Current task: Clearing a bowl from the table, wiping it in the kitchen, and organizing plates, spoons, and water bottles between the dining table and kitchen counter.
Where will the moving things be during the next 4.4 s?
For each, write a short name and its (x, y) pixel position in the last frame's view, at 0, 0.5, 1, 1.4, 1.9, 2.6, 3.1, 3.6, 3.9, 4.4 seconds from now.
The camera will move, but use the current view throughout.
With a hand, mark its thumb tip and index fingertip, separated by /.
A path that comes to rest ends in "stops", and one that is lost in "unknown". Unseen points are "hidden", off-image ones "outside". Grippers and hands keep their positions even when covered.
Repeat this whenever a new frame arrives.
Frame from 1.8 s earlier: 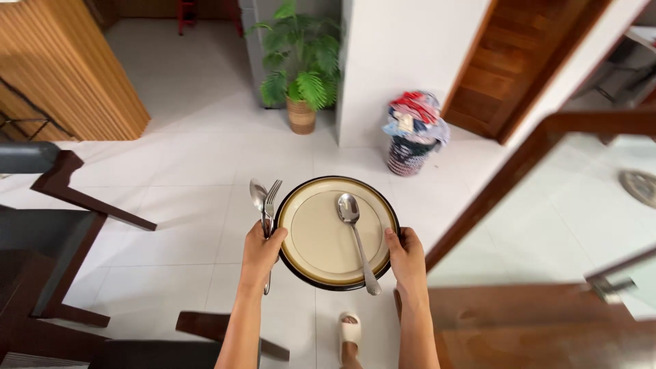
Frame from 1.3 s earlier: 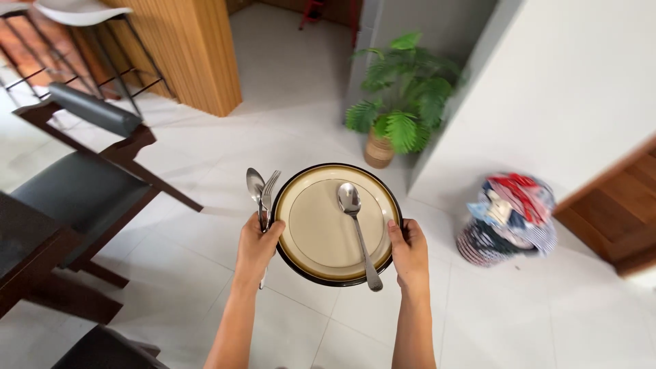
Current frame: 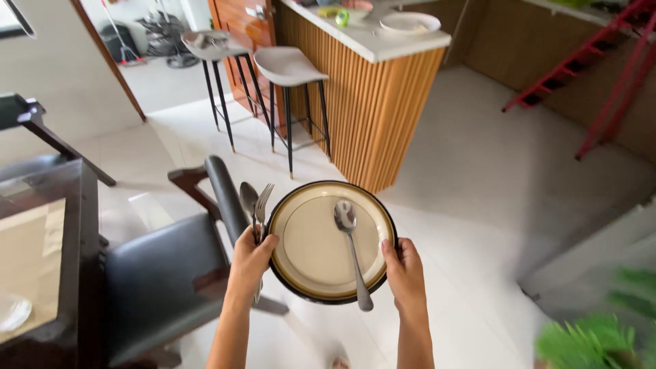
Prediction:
beige plate with dark rim: (332, 242) (317, 148) (283, 86) (253, 60) (216, 36) (149, 16) (114, 2) outside outside outside
large steel serving spoon: (353, 250) (333, 152) (296, 88) (265, 61) (227, 36) (160, 17) (124, 3) outside outside outside
spoon and fork bunch: (256, 230) (260, 144) (238, 80) (214, 60) (182, 39) (115, 17) (81, 2) outside outside outside
left hand: (275, 235)/(271, 237) (275, 147)/(274, 148) (249, 84)/(249, 85) (224, 62)/(223, 64) (191, 40)/(191, 42) (124, 18)/(124, 20) (91, 4)/(90, 5) outside outside outside
right hand: (386, 240)/(384, 245) (356, 142)/(355, 151) (314, 81)/(313, 88) (279, 53)/(278, 58) (237, 27)/(238, 33) (171, 10)/(172, 16) outside/(136, 1) outside outside outside

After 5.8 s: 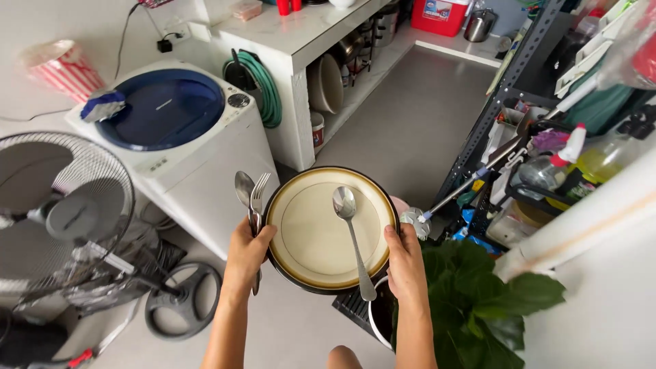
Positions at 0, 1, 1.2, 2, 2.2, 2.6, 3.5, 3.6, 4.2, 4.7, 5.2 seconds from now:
beige plate with dark rim: (332, 230) (341, 63) (346, 44) (392, 0) outside outside outside outside outside outside outside
large steel serving spoon: (354, 240) (353, 68) (356, 48) (400, 4) outside outside outside outside outside outside outside
spoon and fork bunch: (254, 220) (299, 8) outside outside outside outside outside outside outside outside hidden
left hand: (271, 226)/(269, 232) (309, 51)/(308, 57) (317, 31)/(314, 37) outside outside outside outside outside outside outside outside
right hand: (390, 227)/(386, 229) (376, 66)/(374, 68) (378, 48)/(377, 50) outside outside outside outside outside outside outside outside

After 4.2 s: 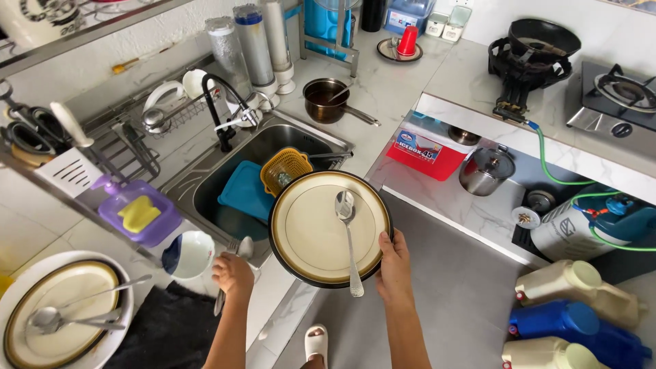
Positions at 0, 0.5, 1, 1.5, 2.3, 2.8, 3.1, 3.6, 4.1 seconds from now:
beige plate with dark rim: (331, 229) (368, 157) (432, 101) (450, 67) (448, 49) (451, 50) (448, 54) (441, 57) (443, 38)
large steel serving spoon: (350, 240) (383, 169) (443, 115) (462, 68) (418, 45) (427, 45) (430, 43) (428, 33) (395, 36)
spoon and fork bunch: (233, 273) (243, 248) stops
left hand: (237, 262)/(220, 254) (306, 126)/(333, 141) (408, 80)/(395, 66) (471, 63)/(455, 74) (422, 42)/(420, 47) (431, 41)/(428, 46) (434, 39)/(432, 44) (432, 29)/(430, 34) (395, 32)/(394, 37)
right hand: (384, 232)/(380, 226) (416, 165)/(411, 162) (471, 110)/(468, 110) (482, 72)/(480, 72) (467, 54)/(469, 58) (464, 56)/(470, 61) (460, 60)/(466, 65) (453, 65)/(453, 71) (439, 38)/(440, 35)

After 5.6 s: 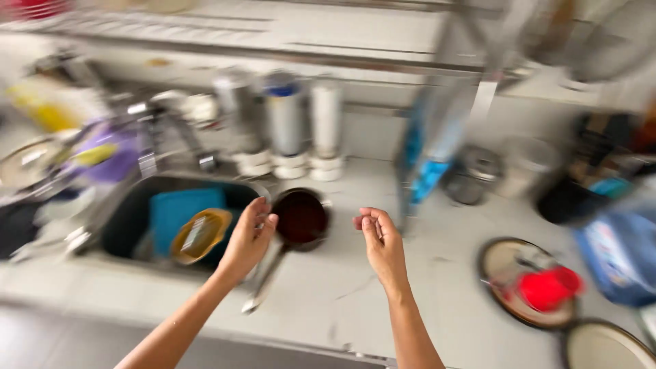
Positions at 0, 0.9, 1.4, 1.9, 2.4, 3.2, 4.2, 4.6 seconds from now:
left hand: (274, 218)/(265, 199) outside outside outside outside outside outside outside
right hand: (365, 217)/(360, 212) outside outside outside outside outside outside outside

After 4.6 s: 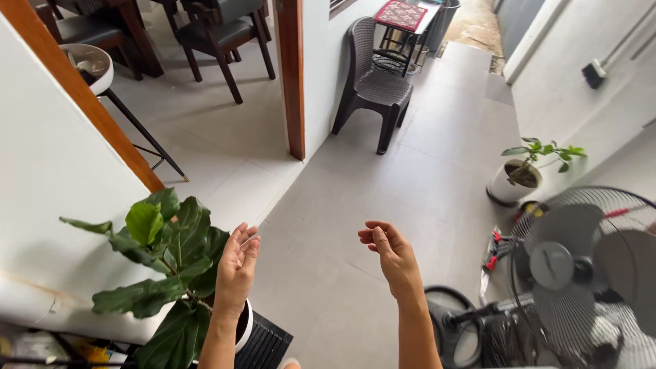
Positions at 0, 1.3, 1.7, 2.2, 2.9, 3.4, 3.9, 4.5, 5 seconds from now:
left hand: (255, 241)/(247, 224) (217, 43)/(216, 43) (207, 26)/(204, 26) outside outside outside outside outside outside
right hand: (377, 228)/(365, 225) (273, 25)/(268, 31) (254, 10)/(250, 16) outside outside outside outside outside outside

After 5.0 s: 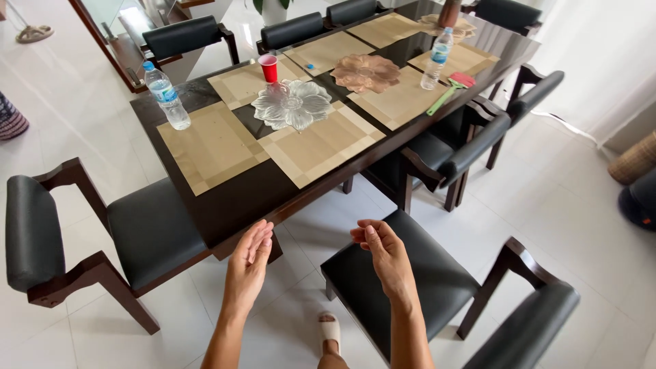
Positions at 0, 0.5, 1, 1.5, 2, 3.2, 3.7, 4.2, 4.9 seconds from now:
uncapped clear water bottle: (437, 59) (437, 59) (437, 59) (437, 59) (437, 59) (355, 45) (355, 54) (356, 58) (338, 54)
blue bottle cap: (310, 67) (310, 67) (310, 67) (310, 67) (310, 67) (310, 67) (317, 69) (316, 58) (314, 38)
left hand: (267, 239)/(265, 221) (245, 157)/(242, 148) (249, 96)/(249, 90) (285, 72)/(287, 69) (357, 47)/(356, 46) (341, 60)/(339, 60) (321, 77)/(316, 73) (321, 84)/(319, 82) (317, 43)/(312, 45)
right hand: (369, 226)/(357, 223) (325, 129)/(317, 132) (320, 86)/(315, 89) (344, 67)/(340, 70) (413, 49)/(413, 53) (351, 32)/(361, 19) (349, 43)/(359, 29) (350, 48)/(362, 35) (331, 38)/(340, 22)

